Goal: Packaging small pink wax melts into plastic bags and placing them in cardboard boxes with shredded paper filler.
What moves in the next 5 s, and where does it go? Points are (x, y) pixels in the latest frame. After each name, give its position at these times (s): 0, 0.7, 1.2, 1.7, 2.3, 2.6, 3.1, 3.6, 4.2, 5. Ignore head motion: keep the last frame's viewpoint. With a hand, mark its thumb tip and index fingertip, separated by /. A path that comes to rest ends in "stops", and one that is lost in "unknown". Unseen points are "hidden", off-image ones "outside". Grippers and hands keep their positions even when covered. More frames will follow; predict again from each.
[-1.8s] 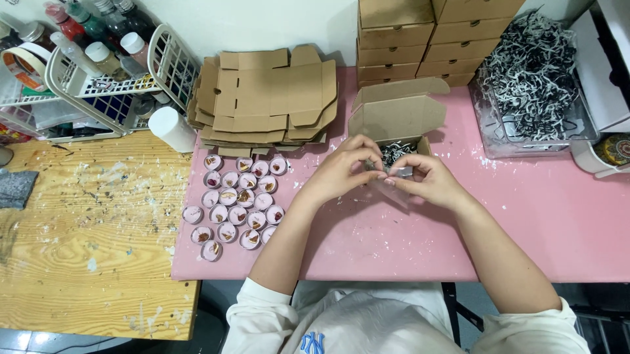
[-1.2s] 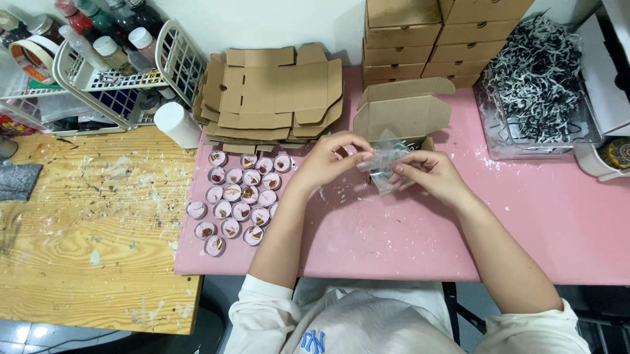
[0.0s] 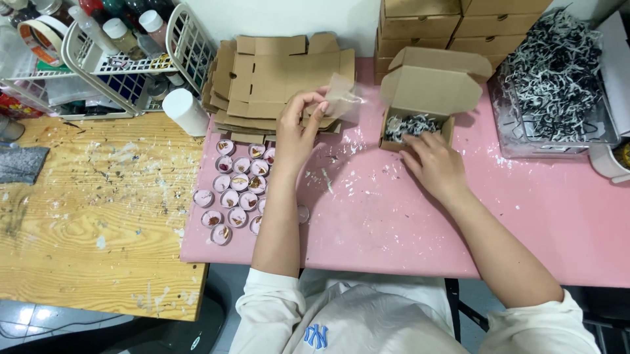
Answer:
clear plastic bag: (343, 98) (329, 81) (337, 87) (397, 181) (420, 189) (417, 188) (413, 192) (412, 188) (421, 169) (425, 121)
small pink wax melt: hidden hidden (381, 148) (446, 128) (422, 145) (418, 154) (416, 170) (415, 184) (421, 172) (428, 124)
left hand: (326, 106)/(323, 104) (315, 101)/(312, 97) (314, 95)/(312, 93) (381, 157)/(382, 151) (406, 176)/(407, 170) (407, 174)/(408, 167) (408, 173)/(410, 168) (404, 170)/(406, 163) (406, 164)/(406, 154) (388, 117)/(389, 112)
right hand: (402, 155)/(406, 139) (304, 168)/(301, 144) (383, 165)/(385, 135) (445, 144)/(452, 115) (432, 153)/(428, 130) (428, 160)/(420, 142) (423, 163)/(413, 157) (418, 171)/(415, 167) (424, 151)/(420, 135) (452, 125)/(448, 123)

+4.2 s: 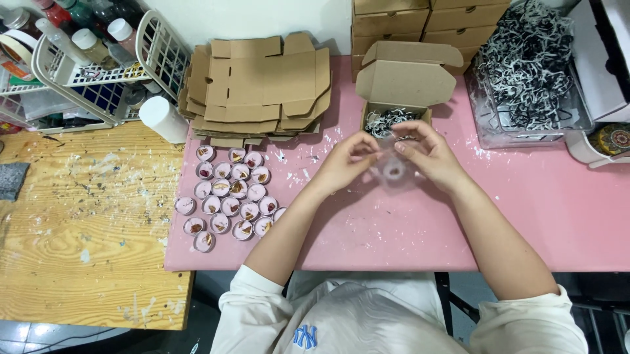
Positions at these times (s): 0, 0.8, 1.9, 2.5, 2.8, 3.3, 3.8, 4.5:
clear plastic bag: (395, 167) (397, 118) (393, 126) (397, 124) (397, 124) hidden hidden hidden
small pink wax melt: (394, 171) (399, 121) (398, 131) (404, 128) (404, 128) hidden hidden hidden
assembled brown cardboard box: (399, 108) (399, 108) (399, 108) (404, 116) (402, 117) (405, 120) (405, 123) (407, 113)
left hand: (382, 163)/(381, 153) (361, 116)/(363, 111) (372, 131)/(375, 115) (391, 150)/(342, 94) (391, 142)/(368, 95) (389, 132)/(363, 94) (393, 146)/(370, 97) (375, 121)/(362, 85)
right hand: (398, 149)/(394, 133) (426, 121)/(422, 118) (409, 135)/(403, 118) (437, 121)/(458, 80) (430, 125)/(433, 97) (416, 140)/(436, 102) (424, 123)/(427, 106) (425, 122)/(443, 88)

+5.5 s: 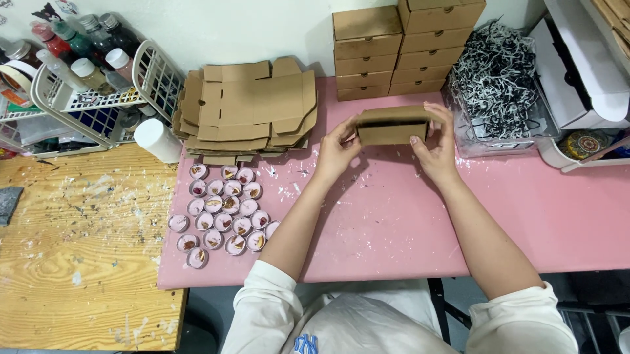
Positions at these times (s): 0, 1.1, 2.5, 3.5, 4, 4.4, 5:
left hand: (357, 140)/(353, 112) (362, 143)/(359, 106) (359, 139)/(352, 116) (350, 128)/(356, 115) (345, 127)/(358, 117) (367, 139)/(358, 110) (346, 126)/(350, 110)
right hand: (412, 138)/(426, 109) (417, 129)/(435, 99) (410, 133)/(427, 104) (408, 136)/(423, 107) (404, 140)/(420, 113) (410, 137)/(428, 106) (403, 140)/(419, 112)

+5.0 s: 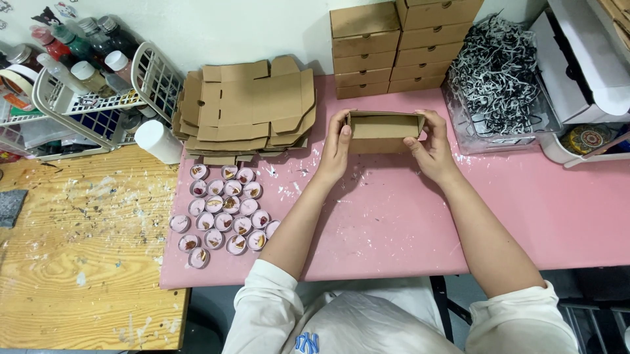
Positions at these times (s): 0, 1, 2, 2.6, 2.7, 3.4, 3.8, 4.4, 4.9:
assembled brown cardboard box: (384, 132) (377, 130) (386, 125) (367, 99) (361, 68) (370, 4) (375, 12) stops
foldable brown cardboard box blank: (253, 100) (253, 100) (253, 100) (253, 100) (253, 100) (253, 100) (253, 100) (255, 96) (348, 121)
left hand: (346, 126)/(350, 110) (357, 132)/(346, 103) (374, 156)/(349, 100) (365, 124)/(327, 72) (358, 96)/(311, 47) (362, 27)/(323, 1) (309, 119)/(300, 87) (285, 106)/(284, 103) (357, 181)/(365, 171)
right hand: (404, 140)/(419, 112) (399, 148)/(410, 136) (400, 153)/(422, 94) (402, 128)/(414, 90) (434, 90)/(451, 56) (444, 35)/outside (382, 98)/(388, 63) (306, 159)/(303, 123) (329, 159)/(337, 149)

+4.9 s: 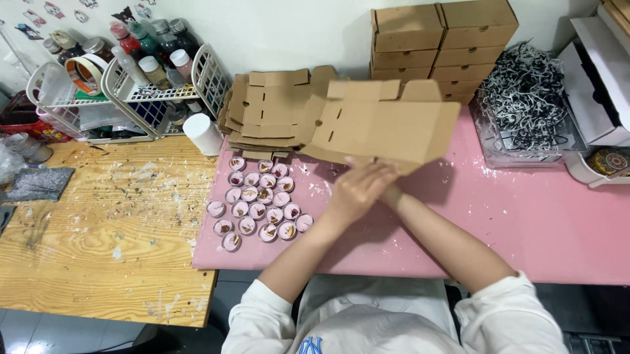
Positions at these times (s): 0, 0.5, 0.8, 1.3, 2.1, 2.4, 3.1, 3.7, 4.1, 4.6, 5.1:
foldable brown cardboard box blank: (379, 124) (434, 136) (430, 158) (416, 157) (414, 160) (402, 157) (417, 146) (416, 148) (409, 160) (409, 170) (408, 165)
left hand: (384, 180)/(393, 169) (360, 141)/(359, 122) (394, 205)/(387, 137) (391, 175)/(376, 142) (392, 223)/(383, 141) (388, 177)/(379, 157) (387, 180)/(386, 164) (390, 181)/(372, 151) (377, 166)/(380, 163) (381, 160)/(389, 164) (378, 157)/(366, 140)
right hand: (351, 164)/(358, 156) (453, 144)/(447, 138) (442, 159)/(431, 158) (468, 159)/(444, 136) (437, 178)/(436, 149) (436, 171)/(429, 152) (421, 179)/(429, 158) (421, 181)/(448, 153) (439, 162)/(427, 163) (438, 156)/(425, 155) (435, 151)/(437, 141)

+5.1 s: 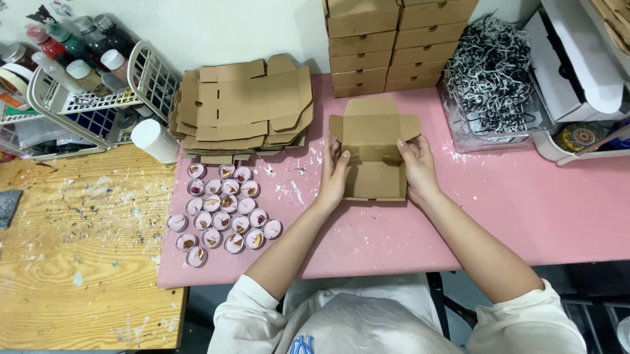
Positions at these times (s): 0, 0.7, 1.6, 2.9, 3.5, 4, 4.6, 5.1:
foldable brown cardboard box blank: (375, 160) (384, 144) stops
handful of black and white shredded paper: hidden hidden (494, 100) (382, 142) (379, 159) (390, 161) stops
left hand: (345, 153)/(332, 136) (355, 154)/(345, 118) (472, 103)/(478, 83) (374, 148)/(373, 128) (362, 163)/(371, 154) (385, 172)/(376, 168) (387, 173)/(371, 172) (384, 168)/(374, 163)
right hand: (402, 142)/(404, 131) (518, 97)/(538, 80) (485, 118)/(515, 66) (392, 151)/(389, 133) (398, 166)/(377, 152) (485, 115)/(473, 108) (480, 136)/(482, 112) (468, 141)/(482, 113)

